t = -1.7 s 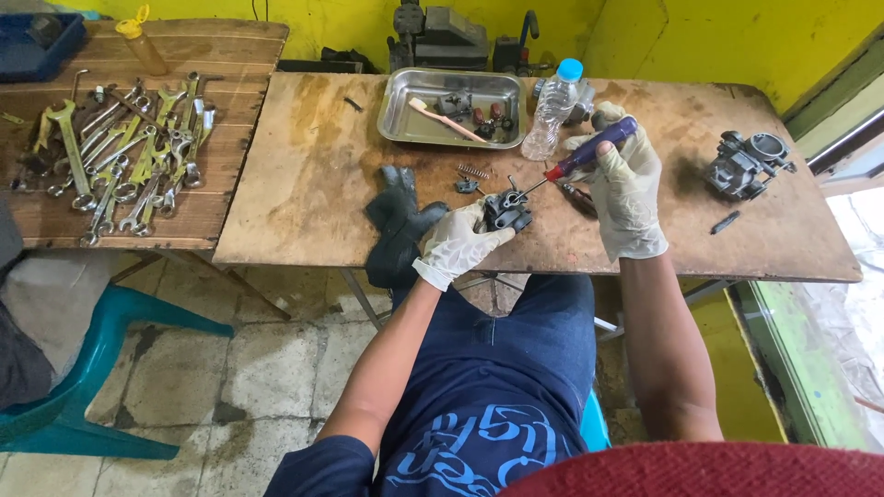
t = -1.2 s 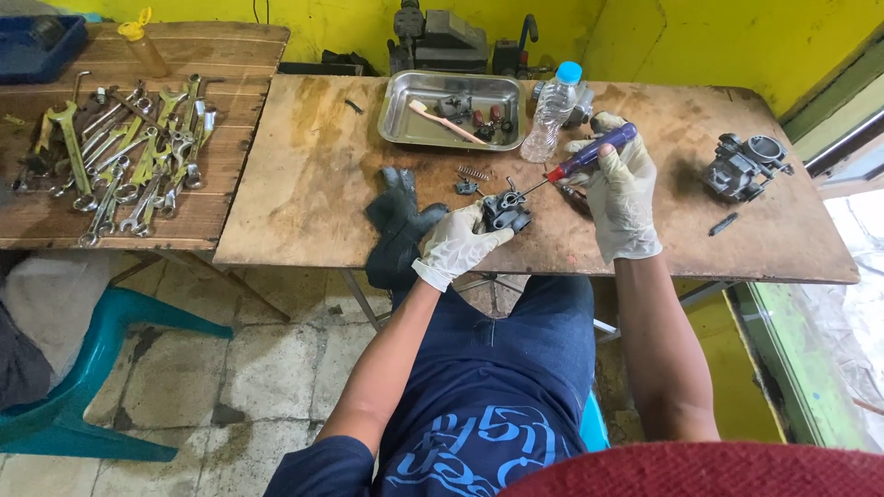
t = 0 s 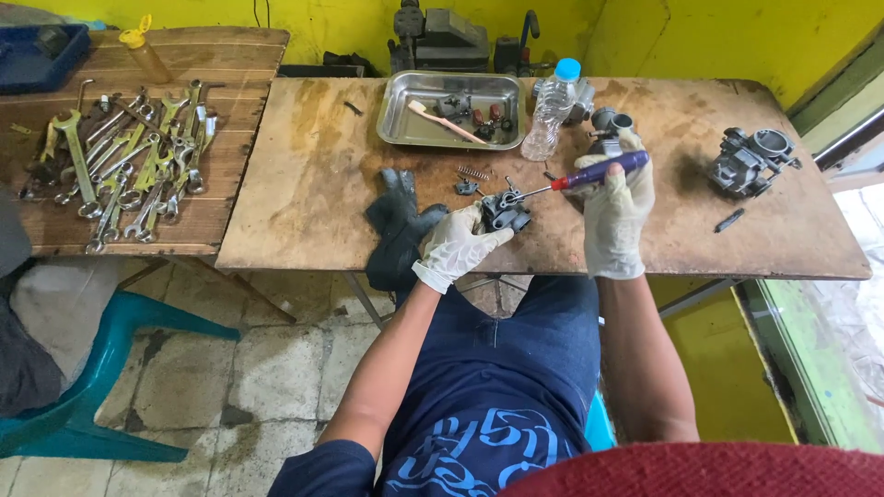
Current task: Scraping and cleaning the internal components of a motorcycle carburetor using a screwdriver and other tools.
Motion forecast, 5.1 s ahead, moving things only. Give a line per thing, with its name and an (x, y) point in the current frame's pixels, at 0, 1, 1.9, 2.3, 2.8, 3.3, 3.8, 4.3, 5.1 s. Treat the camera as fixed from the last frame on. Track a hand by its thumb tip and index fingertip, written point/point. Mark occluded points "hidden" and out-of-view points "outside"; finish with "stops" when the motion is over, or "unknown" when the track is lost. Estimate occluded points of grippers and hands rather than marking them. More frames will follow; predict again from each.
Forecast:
purple and red handled screwdriver: (587, 175) (582, 197) (573, 165) (559, 165) (545, 166) (539, 170) (534, 175) hidden hidden
left hand: (518, 231)/(490, 239) (515, 228)/(489, 234) (520, 231)/(505, 213) (510, 231)/(505, 200) (514, 234)/(510, 215) (518, 232)/(517, 207) (519, 232)/(519, 210) (519, 235)/(522, 206) (520, 234)/(511, 206)
right hand: (621, 154)/(633, 134) (616, 184)/(627, 174) (594, 135)/(621, 102) (561, 155)/(594, 102) (550, 161)/(558, 123) (544, 170)/(543, 136) (530, 124)/(548, 136) (513, 119)/(532, 173) (482, 145)/(519, 191)

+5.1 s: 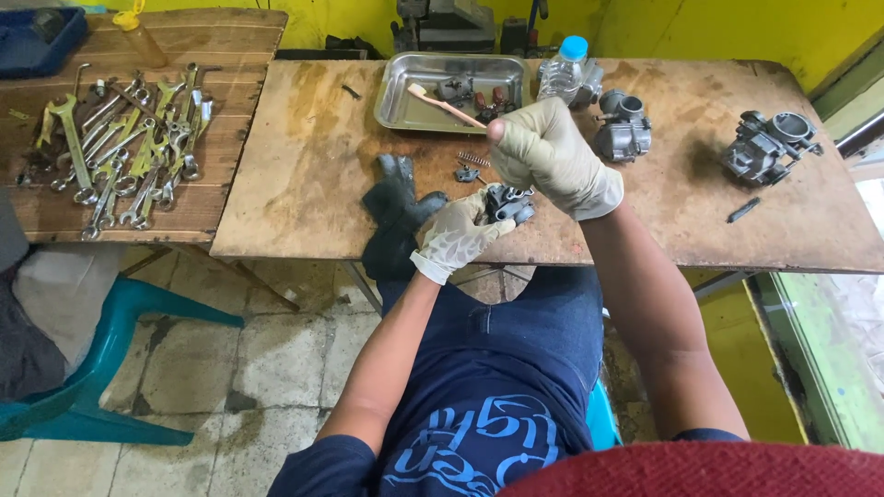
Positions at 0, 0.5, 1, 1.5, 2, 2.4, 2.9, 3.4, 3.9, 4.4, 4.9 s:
grey metal carburetor body: (508, 206) (509, 204) (509, 208) (507, 212) (506, 213) (506, 209) (511, 210) (513, 209) (510, 210) (512, 217) (514, 226)
purple and red handled screwdriver: hidden (535, 172) hidden hidden hidden (561, 231) (544, 253) (552, 248) (558, 252) (556, 243) (551, 257)
left hand: (522, 222)/(512, 194) (519, 226)/(523, 200) (519, 227)/(511, 186) (506, 232)/(501, 204) stops
right hand: (478, 125)/(517, 175) (570, 67)/(563, 133) (592, 133)/(592, 156) (505, 231)/(508, 190) (513, 235)/(515, 190) (536, 226)/(541, 202) (523, 246)/(525, 231) (529, 234)/(536, 212) (533, 239)/(539, 220) (523, 231)/(530, 202) (520, 251)/(520, 209)

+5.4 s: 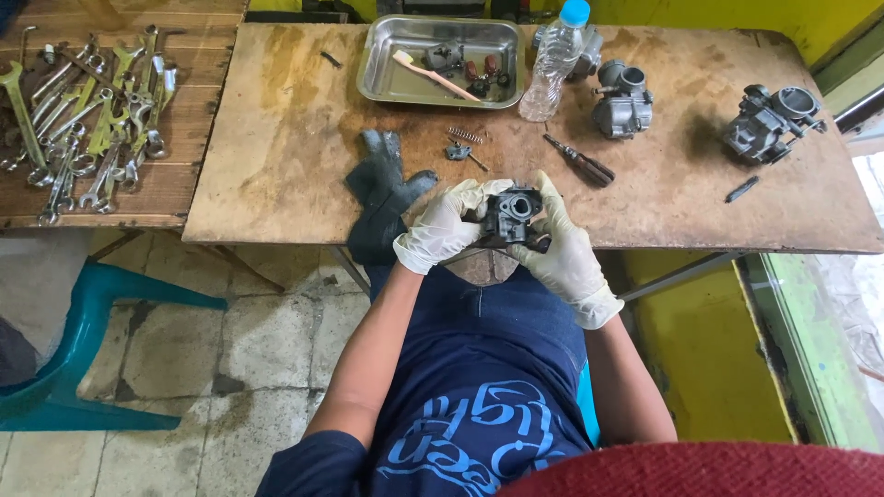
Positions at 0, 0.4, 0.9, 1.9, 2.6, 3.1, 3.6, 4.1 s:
grey metal carburetor body: (512, 215) (515, 219) (510, 212) (462, 167) (417, 155) (415, 155) (421, 155) (453, 168)
purple and red handled screwdriver: (541, 244) (541, 251) (535, 255) (501, 201) (546, 188) (524, 185) (516, 194) (521, 192)
left hand: (503, 227)/(504, 197) (489, 213)/(498, 197) (510, 203)/(506, 195) (485, 190)/(462, 174) (415, 163)/(423, 164) (416, 163)/(421, 162) (430, 163)/(427, 160) (432, 157)/(436, 158)
right hand: (510, 247)/(538, 170) (525, 244)/(546, 190) (529, 238)/(541, 196) (465, 213)/(485, 126) (590, 176)/(582, 171) (532, 198)/(532, 182) (515, 196)/(516, 175) (488, 225)/(489, 219)

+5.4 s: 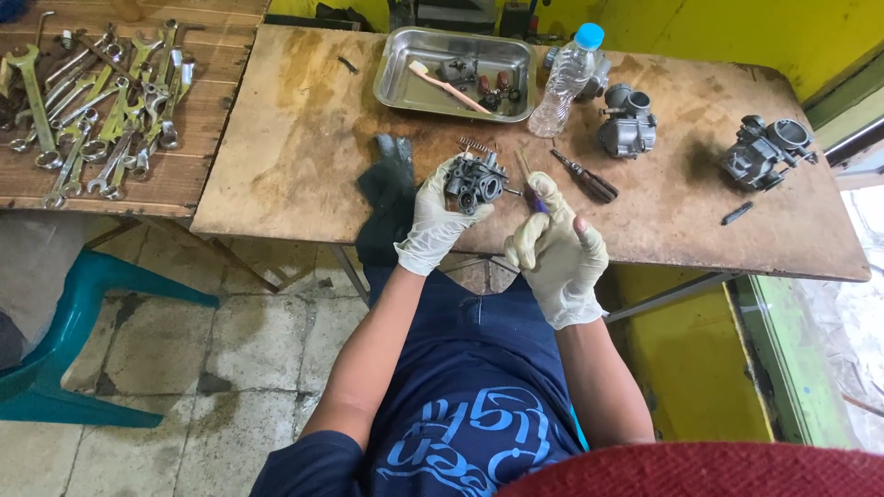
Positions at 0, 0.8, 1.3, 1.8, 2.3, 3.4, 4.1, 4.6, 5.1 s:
grey metal carburetor body: (475, 181) (489, 190) (496, 179) (496, 179) (496, 179) (494, 184) (482, 182) (509, 170) (552, 192)
left hand: (492, 208)/(460, 150) (499, 214)/(479, 159) (487, 189)/(446, 145) (508, 191)/(505, 195) (496, 165)/(492, 181) (496, 180)/(478, 165) (462, 177)/(469, 155) (459, 193)/(452, 147) (533, 230)/(524, 199)
right hand: (584, 225)/(534, 179) (598, 221)/(540, 180) (596, 223)/(540, 180) (552, 238)/(499, 200) (559, 249)/(497, 234) (470, 218)/(489, 198) (465, 228)/(484, 189) (503, 190)/(509, 193) (572, 214)/(537, 204)

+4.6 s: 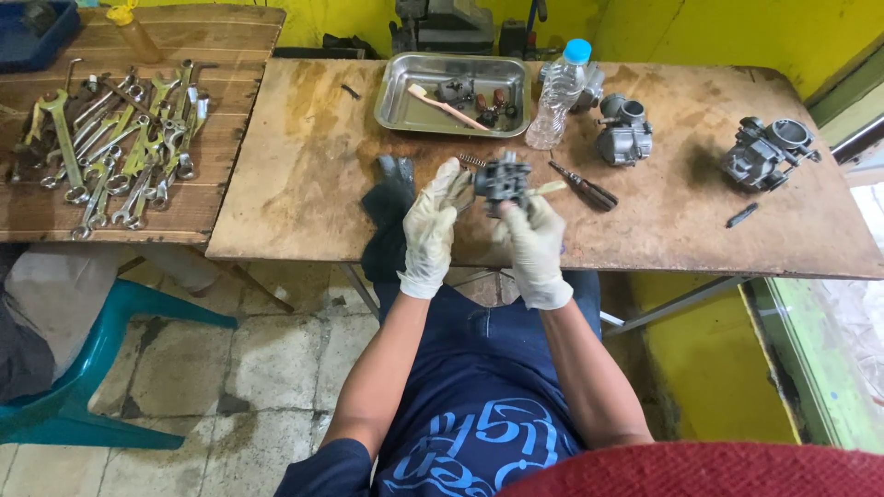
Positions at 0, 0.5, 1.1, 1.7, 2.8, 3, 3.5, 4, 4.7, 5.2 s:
grey metal carburetor body: (503, 184) (543, 204) (528, 208) (523, 224) (522, 220) (525, 217) (506, 216) (486, 205) (488, 206) (495, 212)
left hand: (457, 208)/(449, 163) (528, 241)/(516, 212) (511, 234)/(508, 212) (516, 237)/(499, 185) (520, 236)/(513, 219) (517, 224)/(521, 218) (499, 222)/(503, 219) (490, 222)/(483, 210) (495, 225)/(483, 218) (501, 231)/(487, 230)
right hand: (501, 202)/(507, 205) (570, 223)/(535, 214) (550, 227)/(539, 208) (520, 250)/(534, 230) (504, 262)/(509, 237) (507, 260)/(511, 239) (508, 245)/(509, 237) (508, 238)/(518, 214) (505, 235)/(513, 228) (521, 231)/(520, 236)

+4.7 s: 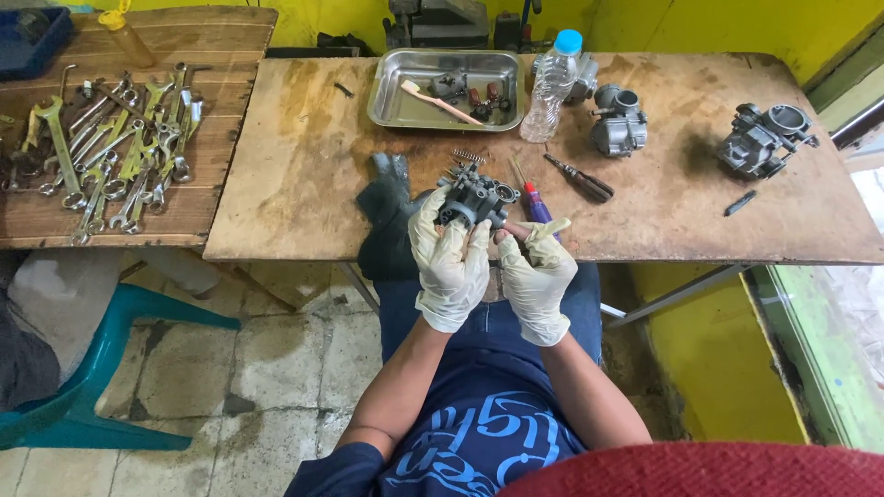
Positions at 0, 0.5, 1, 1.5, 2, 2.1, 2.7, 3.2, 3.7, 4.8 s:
grey metal carburetor body: (477, 199) (483, 204) (478, 199) (481, 199) (481, 200) (480, 199) (477, 200) (407, 178) (462, 181) (472, 169)
left hand: (486, 217)/(474, 211) (492, 224)/(478, 223) (483, 221)/(473, 220) (491, 221)/(477, 221) (487, 220)/(473, 220) (484, 219)/(472, 217) (480, 223)/(468, 209) (412, 194)/(398, 178) (466, 197)/(456, 190) (518, 208)/(511, 187)
right hand: (498, 228)/(505, 220) (512, 223)/(512, 228) (499, 233)/(509, 221) (502, 233)/(515, 221) (510, 232)/(521, 226) (510, 230)/(522, 215) (514, 233)/(513, 225) (550, 248)/(530, 236) (512, 243)/(500, 231) (508, 251)/(509, 242)

